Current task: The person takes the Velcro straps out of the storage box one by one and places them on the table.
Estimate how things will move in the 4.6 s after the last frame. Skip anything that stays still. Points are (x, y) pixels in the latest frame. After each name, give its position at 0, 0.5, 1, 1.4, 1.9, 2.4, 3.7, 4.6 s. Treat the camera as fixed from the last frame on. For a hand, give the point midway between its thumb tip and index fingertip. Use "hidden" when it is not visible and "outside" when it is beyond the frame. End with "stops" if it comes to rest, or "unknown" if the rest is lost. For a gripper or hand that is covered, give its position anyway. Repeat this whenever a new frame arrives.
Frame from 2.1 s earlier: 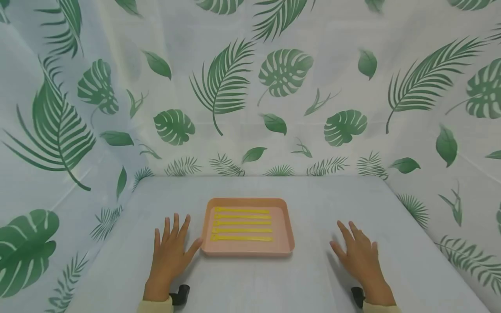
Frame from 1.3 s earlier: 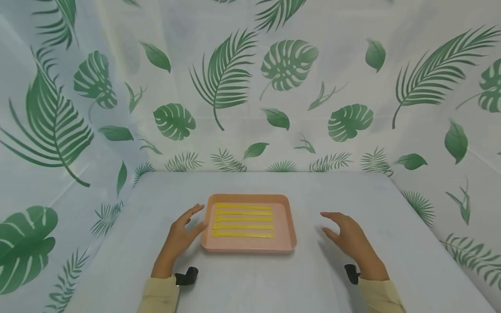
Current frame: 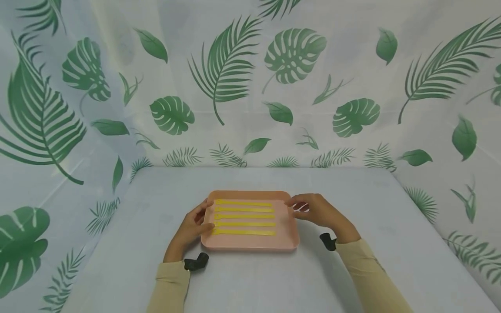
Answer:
yellow Velcro strap: (244, 233) (244, 233) (244, 233) (245, 232) (245, 235) (251, 225) (253, 207) (267, 208)
right hand: (297, 210) (275, 214) (263, 225) (261, 231) (263, 232) (268, 225) (271, 210) (275, 198)

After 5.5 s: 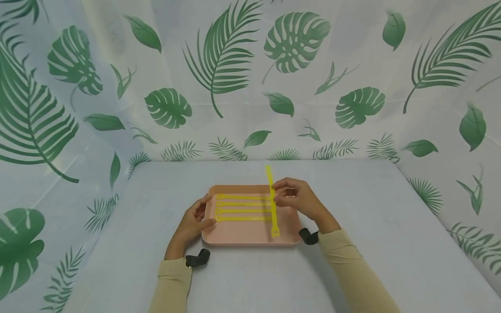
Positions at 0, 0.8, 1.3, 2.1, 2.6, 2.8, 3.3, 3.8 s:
yellow Velcro strap: (272, 200) (293, 195) (303, 196) (308, 205) (307, 209) stops
right hand: (283, 193) (302, 189) (312, 190) (314, 198) (314, 203) (314, 204) (315, 201) (310, 193)

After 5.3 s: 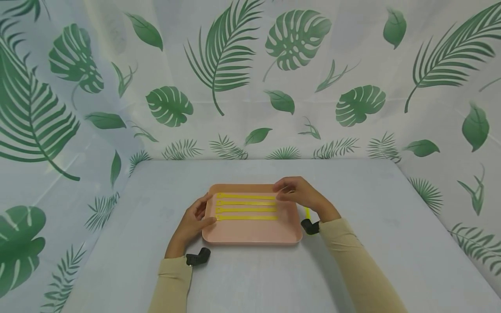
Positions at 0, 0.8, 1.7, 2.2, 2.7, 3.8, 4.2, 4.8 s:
yellow Velcro strap: (247, 218) (247, 218) (247, 218) (247, 218) (247, 219) (251, 202) (256, 203) (266, 200)
right hand: (283, 193) (268, 200) (258, 212) (259, 216) (260, 216) (263, 197) (266, 195) (271, 192)

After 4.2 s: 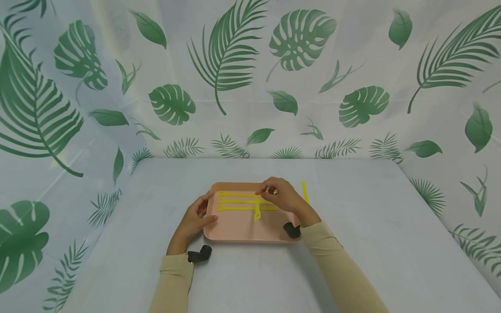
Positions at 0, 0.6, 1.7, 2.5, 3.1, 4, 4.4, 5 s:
yellow Velcro strap: (258, 203) (267, 200) (282, 193) (303, 192) (312, 196) (320, 206) stops
right hand: (268, 195) (272, 192) (290, 186) (310, 186) (319, 190) (326, 198) stops

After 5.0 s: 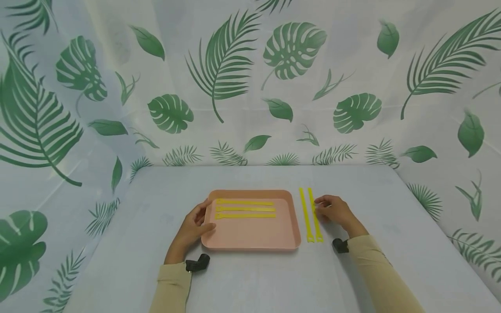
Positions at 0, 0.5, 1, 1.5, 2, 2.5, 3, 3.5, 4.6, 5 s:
right hand: (324, 206) (320, 198) (310, 193) (301, 192) (292, 190) (282, 190) (270, 195) (264, 201) (259, 213) (259, 213)

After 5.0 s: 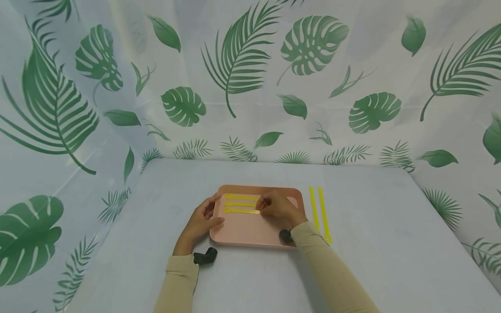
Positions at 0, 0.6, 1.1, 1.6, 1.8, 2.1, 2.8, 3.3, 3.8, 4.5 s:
yellow Velcro strap: (254, 212) (255, 214) (260, 199) (268, 203) (274, 205) (280, 201) (283, 198) (290, 199) (301, 200) (313, 204)
right hand: (268, 211) (271, 212) (275, 199) (280, 196) (282, 196) (287, 193) (290, 192) (298, 191) (309, 191) (320, 194)

